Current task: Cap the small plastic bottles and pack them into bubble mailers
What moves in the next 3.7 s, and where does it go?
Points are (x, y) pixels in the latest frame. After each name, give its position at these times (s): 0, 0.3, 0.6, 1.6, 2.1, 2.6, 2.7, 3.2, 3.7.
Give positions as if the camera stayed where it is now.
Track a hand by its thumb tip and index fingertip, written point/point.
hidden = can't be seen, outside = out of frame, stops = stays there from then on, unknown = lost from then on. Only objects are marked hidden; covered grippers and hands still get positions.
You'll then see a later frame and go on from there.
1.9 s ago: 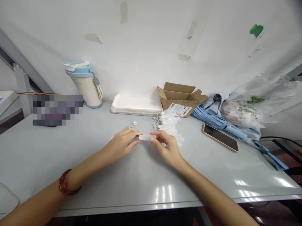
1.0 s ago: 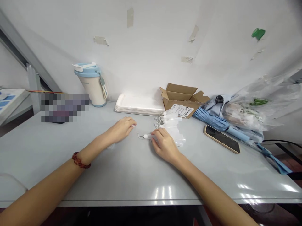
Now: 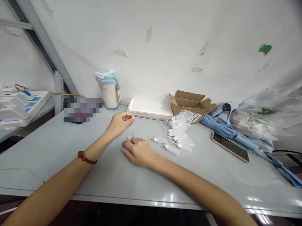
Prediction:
small translucent plastic bottle with wire hook: (126, 144) (141, 142) (155, 143) (159, 149) (160, 148) (157, 143) (157, 140) (158, 140) (160, 139)
small white bottle cap: (133, 117) (135, 119) (146, 131) (155, 142) (155, 141) (154, 139) stops
left hand: (137, 120)/(135, 118) (138, 118)/(137, 122) (147, 130)/(149, 130) (154, 143)/(157, 142) (156, 141)/(156, 142) (155, 139)/(153, 142) (155, 136)/(152, 141) (156, 139)/(152, 145) (155, 137)/(151, 148)
right hand: (123, 151)/(124, 146) (141, 148)/(138, 144) (155, 149)/(152, 150) (159, 144)/(157, 144) (160, 142)/(159, 144) (156, 144)/(156, 142) (156, 145)/(156, 139) (161, 139)/(157, 143) (163, 142)/(158, 137)

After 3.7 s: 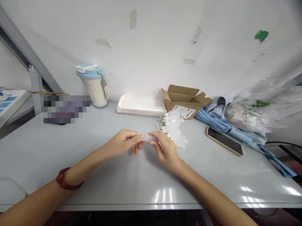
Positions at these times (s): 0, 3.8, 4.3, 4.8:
small translucent plastic bottle with wire hook: (149, 138) (150, 136) (156, 132) (152, 138)
small white bottle cap: (143, 137) (145, 135) (150, 131) (144, 137)
right hand: (153, 141)/(148, 136) (153, 135)/(151, 134) (158, 133)/(155, 132) (155, 140)/(152, 137)

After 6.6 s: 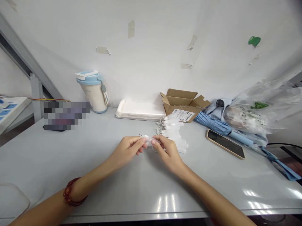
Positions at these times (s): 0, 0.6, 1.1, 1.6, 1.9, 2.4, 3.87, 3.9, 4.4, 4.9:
small translucent plastic bottle with wire hook: (150, 141) (162, 135) (161, 137) (160, 138) (158, 142) (158, 143) (155, 140) (155, 139) (133, 125) (132, 123)
small white bottle cap: (146, 138) (157, 135) (156, 137) (156, 139) (154, 142) (153, 145) (148, 140) (148, 139) (128, 125) (127, 124)
left hand: (146, 138)/(145, 151) (145, 138)/(146, 140) (149, 143)/(149, 150) (148, 142)/(147, 151) (149, 145)/(147, 152) (149, 148)/(148, 155) (144, 140)/(142, 147) (143, 138)/(141, 146) (126, 125)/(126, 127) (125, 126)/(125, 123)
right hand: (152, 141)/(151, 145) (164, 131)/(162, 137) (163, 131)/(163, 140) (161, 133)/(164, 143) (159, 134)/(161, 143) (157, 135)/(158, 144) (152, 140)/(152, 137) (151, 142)/(152, 134) (154, 145)/(148, 139) (154, 145)/(147, 143)

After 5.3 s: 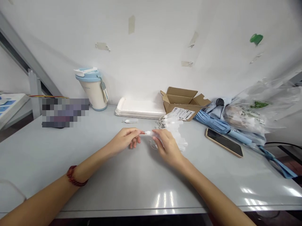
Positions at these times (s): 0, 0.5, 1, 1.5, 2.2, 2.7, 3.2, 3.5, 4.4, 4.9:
small translucent plastic bottle with wire hook: (150, 133) (155, 134) (154, 136) (154, 137) (154, 137) (153, 138) (153, 139) stops
left hand: (141, 131)/(144, 135) (141, 133)/(143, 136) (143, 135)/(143, 140) (143, 135)/(142, 141) (142, 136)/(143, 141) (143, 136)/(143, 141) (144, 138)/(143, 144) (145, 139)/(143, 145) (143, 137)/(142, 145) (145, 141)/(143, 148)
right hand: (155, 137)/(151, 132) (158, 131)/(156, 139) (157, 132)/(156, 141) (156, 132)/(157, 143) (156, 132)/(156, 143) (155, 133)/(157, 144) (154, 135)/(157, 145) (153, 135)/(157, 147) (156, 134)/(160, 147) (156, 134)/(157, 146)

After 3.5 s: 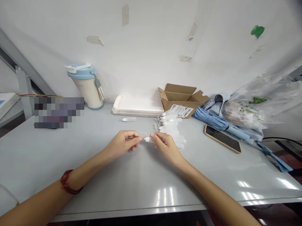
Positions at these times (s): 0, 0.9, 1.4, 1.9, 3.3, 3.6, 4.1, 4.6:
small translucent plastic bottle with wire hook: (151, 139) (152, 139) (152, 141) (150, 141) (130, 126) (130, 124) (127, 122) (127, 121)
small translucent plastic bottle with wire hook: hidden hidden hidden hidden (159, 147) (159, 147) (156, 146) (150, 136)
left hand: (142, 138)/(141, 144) (141, 136)/(140, 144) (143, 140)/(141, 147) (142, 140)/(140, 147) (125, 125)/(125, 123) (126, 126)/(127, 121) (126, 126)/(129, 119) (142, 140)/(145, 136)
right hand: (151, 134)/(156, 145) (154, 132)/(158, 145) (154, 133)/(155, 145) (152, 135)/(150, 141) (159, 150)/(159, 146) (158, 150)/(158, 146) (155, 147)/(154, 148) (153, 140)/(149, 137)

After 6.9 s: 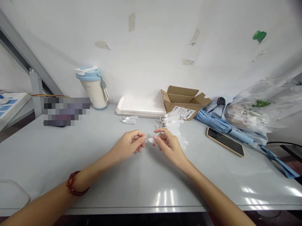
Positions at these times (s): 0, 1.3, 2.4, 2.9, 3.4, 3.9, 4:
small translucent plastic bottle with wire hook: (153, 140) (153, 138) (153, 139) (146, 132) (130, 125) stops
left hand: (147, 137)/(144, 143) (145, 134)/(143, 145) (147, 139)/(143, 148) (139, 130)/(135, 137) (124, 124)/(121, 129) (122, 124)/(120, 126) (122, 123)/(120, 124)
right hand: (155, 136)/(153, 133) (156, 137)/(152, 137) (156, 137)/(152, 138) (160, 133)/(158, 130) (178, 126)/(171, 122) (181, 127)/(174, 123) (181, 127)/(174, 123)

